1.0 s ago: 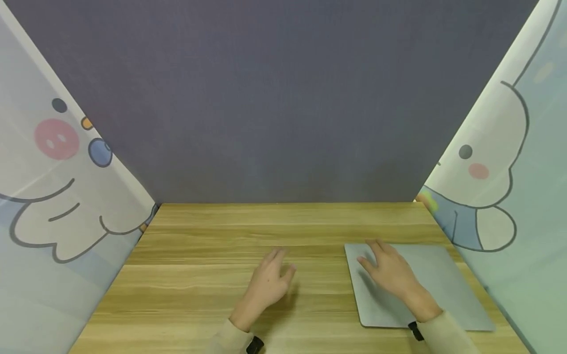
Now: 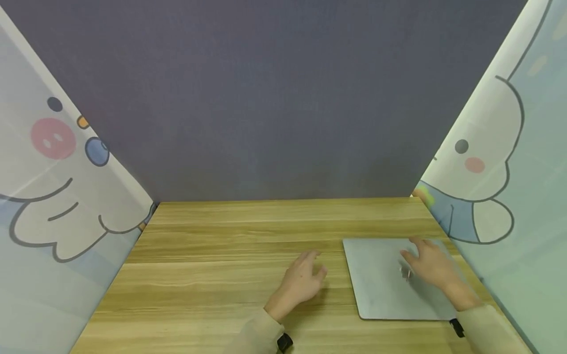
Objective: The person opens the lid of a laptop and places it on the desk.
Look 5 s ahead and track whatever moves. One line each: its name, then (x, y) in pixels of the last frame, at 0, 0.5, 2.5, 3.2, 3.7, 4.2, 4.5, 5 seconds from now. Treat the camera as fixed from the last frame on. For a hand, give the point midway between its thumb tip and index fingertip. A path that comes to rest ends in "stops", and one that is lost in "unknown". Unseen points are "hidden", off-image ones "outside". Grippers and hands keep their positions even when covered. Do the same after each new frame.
silver laptop: (409, 276) (409, 276) (410, 276) (395, 270) (376, 263) (349, 260) (335, 257) (312, 258)
left hand: (324, 264) (341, 267) (358, 278) (341, 270) (319, 262) (294, 258) (280, 257) (257, 260)
right hand: (412, 249) (442, 252) unknown

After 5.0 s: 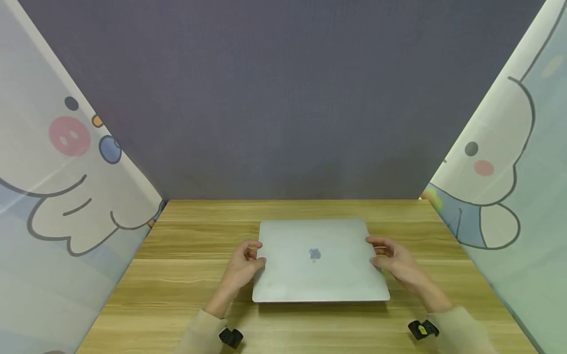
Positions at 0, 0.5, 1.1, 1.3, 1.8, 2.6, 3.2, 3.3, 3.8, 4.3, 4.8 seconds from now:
silver laptop: (316, 258) (301, 260) stops
left hand: (262, 259) (250, 261) (251, 264) (252, 264) (253, 265) (253, 269) (255, 277) (256, 278) (255, 286) stops
right hand: (372, 254) (353, 256) (350, 262) (350, 263) (350, 263) (344, 266) (335, 280) (333, 283) (317, 295) (310, 296) (310, 297)

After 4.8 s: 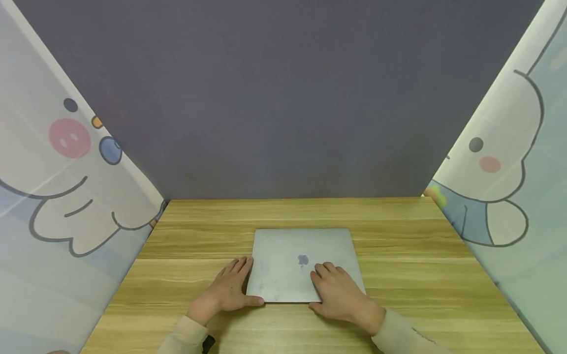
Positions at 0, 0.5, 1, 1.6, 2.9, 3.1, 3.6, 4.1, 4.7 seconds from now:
right hand: (312, 297) (314, 300) (317, 303) (318, 301) (319, 295) (319, 293) (318, 288) (316, 280) (317, 269)

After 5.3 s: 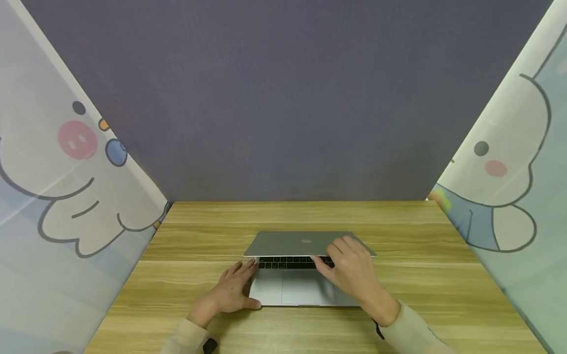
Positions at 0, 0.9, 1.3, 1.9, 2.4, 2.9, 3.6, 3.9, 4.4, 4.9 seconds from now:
silver laptop: (307, 265) (307, 265) (307, 264) (308, 261) (308, 258) (308, 255) (308, 250) (308, 248) stops
right hand: (321, 261) (323, 246) (321, 237) (320, 225) (319, 216) (318, 209) (316, 195) (316, 190) (315, 184) (316, 181)

